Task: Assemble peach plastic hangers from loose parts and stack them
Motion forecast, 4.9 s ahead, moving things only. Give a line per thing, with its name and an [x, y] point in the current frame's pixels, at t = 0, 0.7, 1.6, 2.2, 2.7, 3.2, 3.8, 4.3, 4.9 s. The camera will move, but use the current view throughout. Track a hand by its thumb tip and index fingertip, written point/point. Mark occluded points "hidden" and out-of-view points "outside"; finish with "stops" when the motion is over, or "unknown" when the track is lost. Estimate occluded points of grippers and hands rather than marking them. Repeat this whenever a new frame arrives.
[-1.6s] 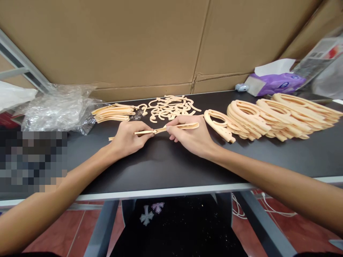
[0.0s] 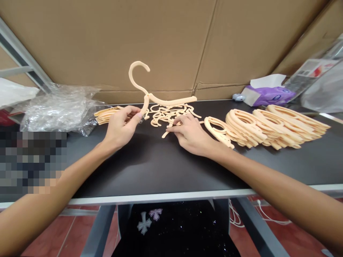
peach plastic folding hanger: [148, 96] [150, 100] [138, 99] [134, 97] [142, 103] [123, 140] [122, 139] [126, 136] [127, 136]
small peach hanger end piece: [168, 131] [173, 131] [170, 126] [187, 118] [186, 120] [173, 137] [175, 129] [175, 142] [176, 143]
left hand: [142, 115]/[143, 115] [141, 116]/[143, 118] [135, 111]/[136, 108] [133, 109]/[132, 106] [139, 114]/[138, 111] [164, 142]/[166, 135] [160, 140]/[161, 142] [160, 142]/[157, 144] [161, 142]/[159, 146]
right hand: [176, 130]/[166, 131] [188, 118]/[189, 121] [181, 121]/[180, 124] [188, 106]/[194, 100] [175, 124]/[176, 125] [164, 140]/[166, 145] [174, 132]/[177, 139] [175, 141]/[175, 147] [174, 141]/[176, 149]

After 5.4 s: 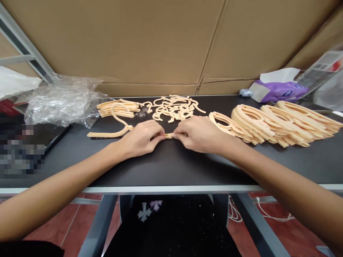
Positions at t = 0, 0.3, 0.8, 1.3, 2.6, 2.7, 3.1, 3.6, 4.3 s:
peach plastic folding hanger: [129, 128] [129, 127] [130, 128] [128, 131] [129, 133] [128, 133] [145, 140] [133, 135] [154, 82]
small peach hanger end piece: [173, 136] [174, 135] [181, 133] [192, 132] [190, 137] [190, 137] [179, 141] [201, 128] [233, 110]
small peach hanger end piece: hidden hidden hidden hidden [193, 108] [194, 106] [164, 116] [139, 103] hidden
left hand: [164, 136]/[162, 139] [164, 135]/[162, 137] [163, 131]/[162, 133] [164, 136]/[165, 137] [165, 139]/[166, 142] [165, 139]/[166, 142] [157, 114]/[157, 124] [145, 102]/[144, 106] unknown
right hand: [177, 135]/[178, 142] [180, 135]/[181, 141] [179, 124]/[178, 131] [202, 114]/[193, 116] [199, 109]/[192, 110] [203, 106]/[194, 105] [179, 119]/[170, 124] [161, 138]/[159, 132] [187, 102]/[184, 104]

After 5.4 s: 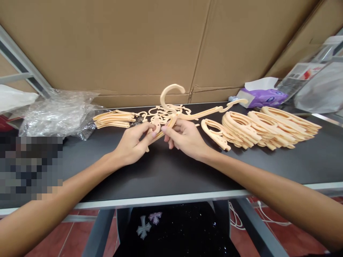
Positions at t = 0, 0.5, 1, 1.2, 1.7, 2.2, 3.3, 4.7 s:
peach plastic folding hanger: [176, 117] [187, 113] [188, 113] stops
small peach hanger end piece: [234, 103] [234, 102] [229, 102] [226, 98] [227, 102] [223, 96] [219, 94] [238, 100]
small peach hanger end piece: [155, 128] [153, 136] [149, 141] [148, 142] [148, 143] [149, 143] [149, 142] [153, 138]
left hand: [155, 132]/[153, 135] [152, 138]/[151, 140] [153, 141]/[151, 143] [153, 141]/[151, 144] [152, 142]/[152, 144] [153, 142]/[152, 144] [153, 141]/[152, 143] [153, 138]/[153, 142]
right hand: [159, 128]/[165, 133] [173, 124]/[174, 127] [172, 124]/[175, 127] [171, 123]/[174, 125] [171, 123]/[175, 126] [169, 123]/[174, 126] [171, 121]/[173, 125] [174, 123]/[175, 124]

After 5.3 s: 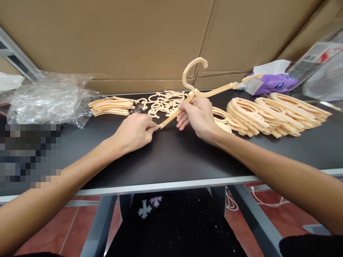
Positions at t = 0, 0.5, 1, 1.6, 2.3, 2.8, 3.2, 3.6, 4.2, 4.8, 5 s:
peach plastic folding hanger: [194, 92] [189, 89] [184, 52] [171, 63] [174, 79] [184, 66] [148, 107] [153, 138] [145, 144] [153, 129] [154, 129]
small peach hanger end piece: [248, 79] [260, 63] [267, 63] [246, 51] hidden hidden hidden hidden hidden hidden hidden
small peach hanger end piece: [154, 126] [155, 126] [89, 103] [88, 103] [87, 103] [103, 80] hidden hidden hidden hidden hidden
right hand: [178, 107]/[177, 108] [172, 104]/[177, 107] [175, 91]/[179, 96] [216, 62]/[202, 75] [194, 87]/[198, 91] [201, 81]/[208, 84] [172, 107]/[176, 108] [172, 126]/[170, 129] [167, 145]/[156, 124] [163, 142]/[161, 139] [166, 141]/[164, 140]

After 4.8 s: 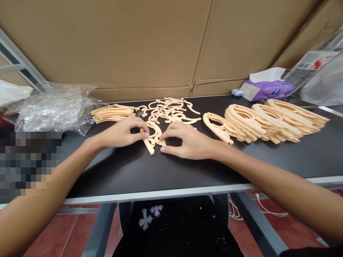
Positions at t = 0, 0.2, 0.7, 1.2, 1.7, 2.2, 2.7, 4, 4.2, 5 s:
peach plastic folding hanger: [153, 136] [154, 136] [153, 140] [155, 139] [156, 140] [158, 140] [168, 149] [215, 125] stops
folded peach plastic hanger: [218, 128] [218, 128] [218, 128] [218, 128] [218, 128] [218, 128] [218, 128] [218, 128] [218, 128] [209, 135]
left hand: [151, 135]/[149, 138] [154, 135]/[149, 132] [153, 148]/[152, 134] [156, 145]/[151, 139] [155, 146]/[153, 144] [154, 147]/[155, 146] [165, 159]/[173, 160] [164, 152]/[173, 148] stops
right hand: [163, 149]/[161, 146] [165, 148]/[163, 147] [174, 146]/[171, 148] [167, 147]/[162, 144] [163, 147]/[162, 146] [162, 144]/[164, 145] [167, 163]/[175, 151] [200, 122]/[201, 113] [202, 121]/[202, 114] [196, 124]/[200, 110]

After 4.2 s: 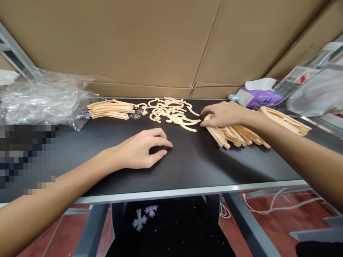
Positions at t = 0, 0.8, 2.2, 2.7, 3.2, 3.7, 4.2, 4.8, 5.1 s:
long peach hanger arm piece: hidden hidden hidden hidden hidden [114, 108] [109, 109] [138, 133] [135, 139]
left hand: [165, 151]/[172, 149] [165, 152]/[172, 149] [164, 152]/[172, 150] [165, 152]/[172, 149] [134, 121]/[139, 115] [109, 118]/[113, 106] [118, 119]/[122, 121] [149, 134]/[146, 134] [150, 137]/[149, 133]
right hand: [201, 123]/[201, 116] [196, 125]/[199, 112] [201, 130]/[199, 115] [203, 128]/[198, 114] [163, 132]/[165, 130] [174, 127]/[172, 131] [177, 124]/[168, 126] [170, 126]/[170, 127] [174, 117]/[172, 122]

